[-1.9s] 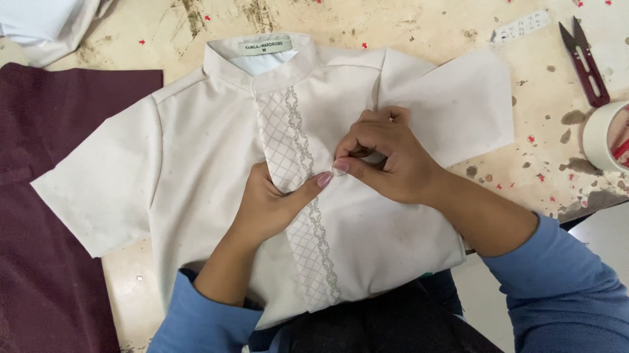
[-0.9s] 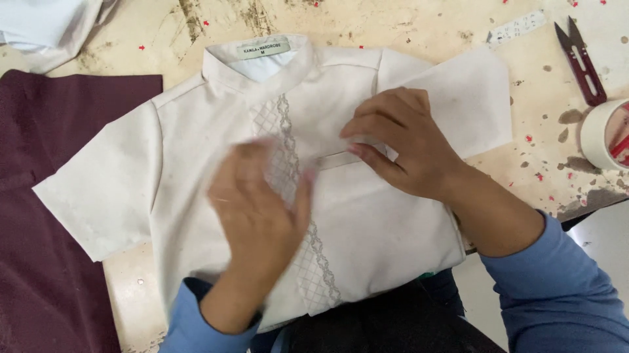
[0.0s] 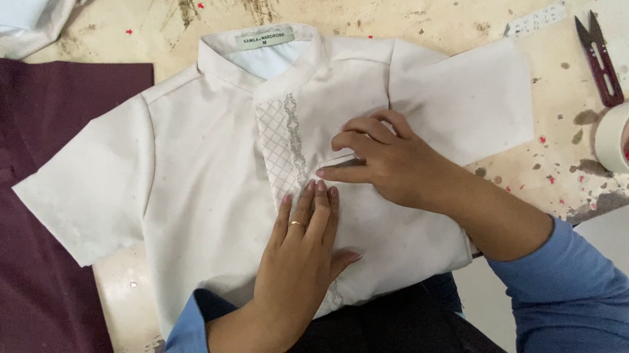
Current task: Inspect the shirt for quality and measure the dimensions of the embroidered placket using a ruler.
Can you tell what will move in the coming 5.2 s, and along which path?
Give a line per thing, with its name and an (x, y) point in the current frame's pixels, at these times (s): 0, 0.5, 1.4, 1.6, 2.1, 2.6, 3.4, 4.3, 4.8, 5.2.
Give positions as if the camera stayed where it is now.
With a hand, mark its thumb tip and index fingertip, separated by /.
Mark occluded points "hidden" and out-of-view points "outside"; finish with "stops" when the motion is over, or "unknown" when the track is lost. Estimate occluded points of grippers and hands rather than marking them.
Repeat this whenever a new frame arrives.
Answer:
cream short-sleeved shirt with embroidered placket: (290, 176) (292, 180) (296, 182) (296, 179) (297, 183) (297, 177) (296, 178) (291, 165) (293, 166) (293, 251)
left hand: (356, 255)/(333, 187) (361, 257)/(335, 193) (398, 310)/(419, 235) (396, 321)/(420, 239) (407, 301)/(417, 248) (322, 190)/(337, 165) (323, 198)/(333, 162) (317, 178)/(305, 134) (301, 157)/(273, 159) (357, 261)/(267, 177)
right hand: (364, 150)/(323, 173) (378, 113)/(347, 122) (341, 168)/(306, 149) (342, 168)/(308, 149) (364, 185)/(333, 196) (364, 185)/(336, 187) (364, 188)/(341, 190) (385, 104)/(365, 73) (331, 134)/(335, 123) (398, 231)/(393, 233)

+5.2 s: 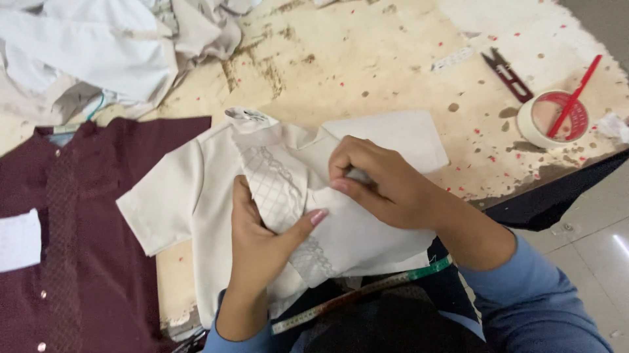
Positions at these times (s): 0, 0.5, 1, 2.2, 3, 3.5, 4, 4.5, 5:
cream short-sleeved shirt with embroidered placket: (283, 204) (291, 229) (293, 229) (291, 226) (293, 213) (295, 211) (288, 211) stops
left hand: (322, 214)/(272, 173) (338, 255)/(276, 222) (325, 247)/(266, 223) (303, 233)/(237, 220) (320, 225)/(312, 225) (309, 221)/(305, 210) (298, 209)/(294, 203) (311, 226)/(289, 223) (314, 234)/(279, 227)
right hand: (334, 182)/(335, 188) (345, 237)/(354, 243) (344, 235)/(356, 238) (345, 227)/(350, 221) (351, 231)/(349, 218) (357, 230)/(354, 219) (373, 199)/(351, 167) (322, 217)/(342, 223) (329, 221)/(351, 228)

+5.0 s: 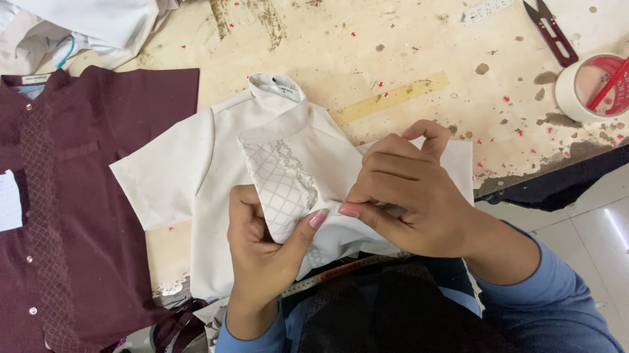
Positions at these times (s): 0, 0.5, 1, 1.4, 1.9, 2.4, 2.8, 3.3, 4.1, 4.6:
cream short-sleeved shirt with embroidered placket: (287, 186) (286, 189) (285, 188) (287, 187) (288, 188) (290, 188) (291, 188) (303, 186) (302, 172) (300, 170)
left hand: (319, 215)/(279, 206) (315, 211)/(281, 189) (317, 209)/(321, 205) (322, 208)/(321, 208) (322, 208)/(328, 175) (324, 204)/(337, 170) (323, 202)/(337, 172) (278, 187)/(256, 163) (342, 211)/(331, 179) (341, 211)/(337, 191)
right hand: (338, 203)/(364, 212) (338, 200)/(357, 205) (334, 204)/(348, 199) (337, 205)/(351, 206) (336, 208)/(347, 208) (334, 209)/(346, 206) (334, 208)/(346, 205) (368, 158)/(356, 138) (370, 182)/(349, 176) (372, 177)/(340, 176)

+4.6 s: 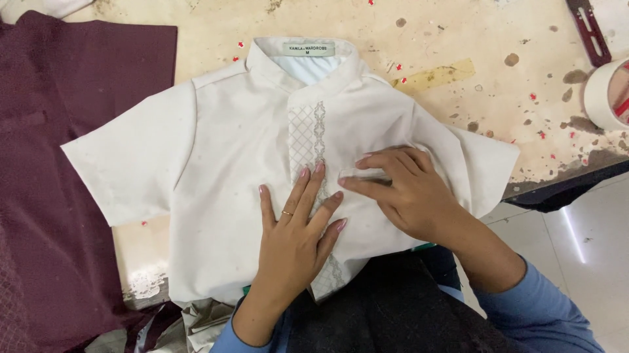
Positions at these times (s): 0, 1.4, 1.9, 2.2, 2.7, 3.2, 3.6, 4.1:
cream short-sleeved shirt with embroidered placket: (298, 172) (312, 177) (311, 169) (311, 170) (311, 172) (312, 187) (322, 205) (280, 93)
left hand: (343, 220)/(340, 198) (304, 185)/(313, 159) (332, 208)/(337, 196) (333, 210)/(344, 186) (331, 208)/(335, 195) (190, 133)/(174, 90) (194, 117)/(181, 109) outside
right hand: (378, 184)/(344, 181) (417, 124)/(416, 103) (413, 123)/(411, 98) (413, 123)/(411, 98) (412, 124)/(410, 100) (416, 129)/(415, 117) (441, 130)/(421, 95) (541, 122)/(498, 132)

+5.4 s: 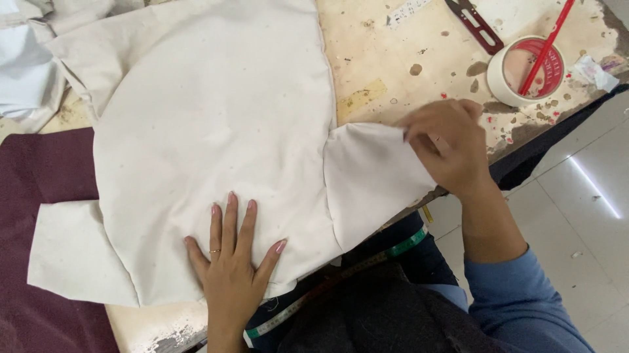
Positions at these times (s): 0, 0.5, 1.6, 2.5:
cream short-sleeved shirt with embroidered placket: (224, 152) (226, 153) (204, 179) (289, 152)
left hand: (283, 244)/(255, 202) (284, 243)/(255, 201) (10, 322)/(19, 328) (328, 282)/(303, 241)
right hand: (411, 130)/(408, 141) (425, 132)/(415, 157) (339, 214)/(323, 167) (447, 167)/(439, 111)

